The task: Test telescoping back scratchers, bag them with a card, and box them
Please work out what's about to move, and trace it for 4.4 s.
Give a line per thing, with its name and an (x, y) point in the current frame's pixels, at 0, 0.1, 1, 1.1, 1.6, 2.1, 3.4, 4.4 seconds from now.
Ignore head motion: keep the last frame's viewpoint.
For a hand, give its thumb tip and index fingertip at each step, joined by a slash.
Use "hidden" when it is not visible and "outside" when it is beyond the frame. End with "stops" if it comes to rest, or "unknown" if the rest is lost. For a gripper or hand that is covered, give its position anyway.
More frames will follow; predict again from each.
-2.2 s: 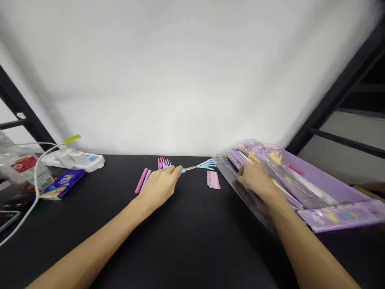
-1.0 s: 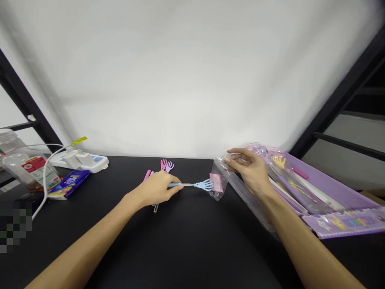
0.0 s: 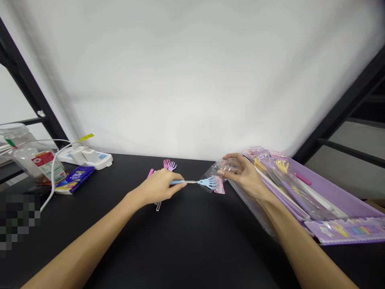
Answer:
blue back scratcher: (186, 182) (187, 182) (191, 174) (192, 175) (203, 168) (198, 157) (197, 159) (183, 212)
clear plastic bag: (221, 171) (220, 170) (217, 169) (216, 168) (224, 160) (202, 155) (199, 158) (187, 216)
left hand: (187, 183)/(181, 190) (187, 183)/(182, 189) (188, 177)/(191, 169) (190, 178)/(191, 167) (194, 179)/(191, 186) (191, 178)/(188, 183) (192, 181)/(184, 183) (181, 168)/(175, 158)
right hand: (221, 169)/(223, 159) (222, 167)/(222, 159) (215, 166)/(212, 158) (211, 168)/(209, 159) (200, 174)/(197, 168) (191, 165)/(191, 164) (193, 174)/(189, 174) (200, 238)/(177, 221)

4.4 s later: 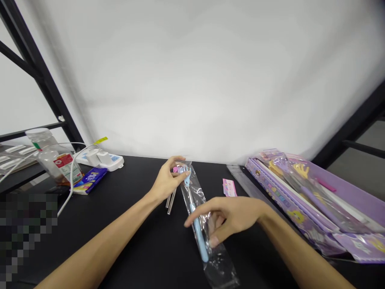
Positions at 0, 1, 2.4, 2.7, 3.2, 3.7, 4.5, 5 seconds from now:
blue back scratcher: (196, 217) (205, 235) (197, 239) (197, 238) (198, 237) (198, 237) (200, 229) (281, 169)
clear plastic bag: (200, 221) (208, 236) (200, 238) (200, 237) (200, 237) (200, 237) (202, 231) (280, 168)
small pink card: (229, 188) (231, 188) (217, 167) (214, 171) (212, 171) (209, 177) (204, 171) (257, 133)
left hand: (192, 171)/(186, 161) (208, 197)/(205, 173) (209, 202)/(207, 169) (209, 202)/(207, 170) (209, 201)/(206, 168) (209, 200)/(206, 167) (207, 189)/(200, 161) (249, 157)/(243, 146)
right hand: (215, 245)/(190, 226) (231, 192)/(235, 185) (212, 170)/(216, 167) (210, 174)/(217, 170) (214, 170)/(219, 169) (212, 171)/(214, 165) (206, 176)/(219, 171) (266, 159)/(271, 155)

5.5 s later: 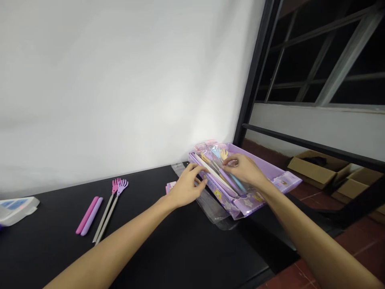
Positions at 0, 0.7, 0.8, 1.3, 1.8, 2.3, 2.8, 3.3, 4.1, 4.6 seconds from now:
purple-claw telescoping rod: (111, 212) (111, 212) (111, 212) (105, 220) (122, 216) (129, 182) (138, 182) (126, 180) (125, 187) (123, 191)
purple handle grip: (92, 216) (92, 216) (92, 216) (92, 216) (100, 206) (85, 209) (88, 217) (98, 201) (103, 199) (108, 199)
pink handle grip: (87, 215) (87, 215) (87, 215) (82, 224) (84, 226) (85, 228) (94, 230) stops
pink-claw telescoping rod: (105, 212) (105, 212) (105, 212) (97, 217) (91, 222) stops
left hand: (208, 181)/(212, 173) (114, 175)/(118, 178) (104, 187)/(105, 189) (89, 213)/(92, 207) (103, 210)/(101, 214) (97, 198)/(96, 202) (99, 211)/(106, 199) (105, 203)/(115, 195) (105, 201)/(115, 192) (110, 200)/(117, 192)
right hand: (223, 167)/(223, 167) (147, 172)/(149, 173) (136, 184)/(138, 184) (114, 215)/(117, 204) (129, 211)/(128, 198) (134, 178)/(141, 180) (140, 176)/(148, 179) (138, 173)/(143, 174) (128, 187)/(137, 187) (119, 189)/(128, 193)

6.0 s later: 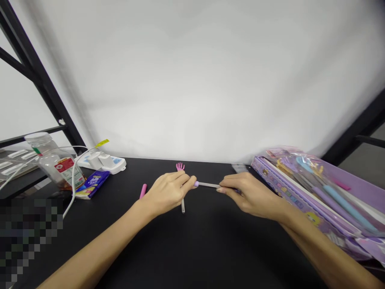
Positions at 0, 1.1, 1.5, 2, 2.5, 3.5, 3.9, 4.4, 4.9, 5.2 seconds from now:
purple-claw telescoping rod: (220, 187) (213, 199) (213, 197) (211, 183) (210, 190) (207, 179) (207, 180) (205, 169) (208, 166) (207, 164)
purple handle grip: (195, 185) (192, 198) (193, 196) (191, 185) (194, 190) (196, 180) (198, 181) (193, 169) (147, 160) (139, 159)
left hand: (195, 185)/(193, 182) (194, 199)/(185, 204) (196, 198)/(190, 194) (196, 188)/(184, 193) (195, 192)/(184, 193) (198, 185)/(191, 187) (197, 185)/(188, 184) (190, 171)/(191, 171) (178, 166)/(182, 164) (179, 163)/(178, 164)
right hand: (219, 188)/(228, 200) (216, 199)/(225, 208) (214, 198)/(229, 209) (218, 185)/(220, 192) (212, 191)/(221, 197) (210, 181)/(218, 187) (210, 180)/(218, 186) (210, 172)/(209, 176) (226, 168)/(229, 175) (233, 166)/(235, 171)

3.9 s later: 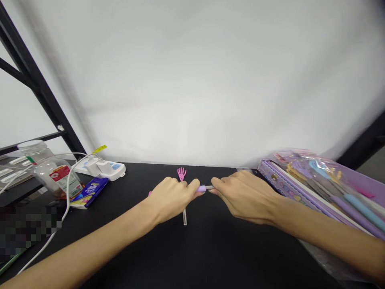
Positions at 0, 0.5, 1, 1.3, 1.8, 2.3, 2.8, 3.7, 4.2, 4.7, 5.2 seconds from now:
purple-claw telescoping rod: (211, 188) (208, 177) (212, 172) (210, 170) (197, 168) (161, 166) (180, 170) (216, 177) (218, 168) (219, 172) (185, 169)
purple handle grip: (200, 189) (196, 176) (146, 167) (137, 166) (100, 161) (42, 158) (85, 158) (187, 174) (173, 162) (162, 165) (93, 160)
left hand: (200, 194)/(190, 192) (192, 178)/(193, 178) (179, 173)/(183, 171) (179, 170)/(180, 171) (186, 172)/(189, 169) (194, 176)/(201, 170) (196, 177)/(198, 170) (185, 181)/(191, 174) (174, 168)/(178, 162) (205, 187)/(213, 176) (188, 175)/(194, 162)
right hand: (214, 189)/(222, 195) (214, 180)/(212, 183) (232, 175)/(235, 182) (239, 172)/(241, 178) (233, 173)/(239, 180) (234, 176)/(242, 182) (239, 181)/(236, 182) (227, 185)/(228, 184) (239, 171)/(242, 178) (231, 174)/(235, 182) (231, 174)/(240, 183)

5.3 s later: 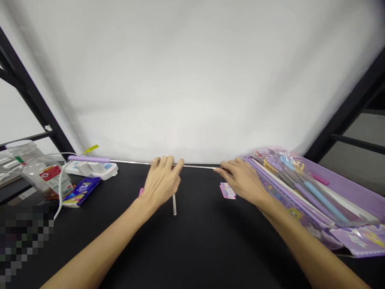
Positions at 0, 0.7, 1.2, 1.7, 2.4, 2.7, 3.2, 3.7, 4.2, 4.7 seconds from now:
purple-claw telescoping rod: (177, 165) (164, 160) (188, 165) (208, 167) (196, 169) (188, 162) (176, 161) (200, 165) (207, 177) (210, 176)
purple handle grip: (89, 159) (68, 152) (121, 161) (169, 165) (139, 164) (118, 156) (88, 154) (143, 163) (175, 178) (192, 177)
left hand: (174, 170)/(178, 160) (175, 167)/(179, 159) (166, 168)/(166, 163) (164, 169)/(167, 166) (171, 172)/(177, 159) (170, 169)/(174, 159) (166, 164)/(167, 159) (165, 167)/(168, 158) (187, 183)/(198, 172) (190, 180)/(195, 176)
right hand: (217, 168)/(227, 177) (221, 173)/(229, 173) (225, 173)/(230, 173) (223, 176)/(226, 176) (213, 171)/(220, 178) (220, 168)/(227, 175) (229, 168)/(233, 169) (229, 172)/(232, 173) (214, 183)/(213, 183) (222, 182)/(211, 176)

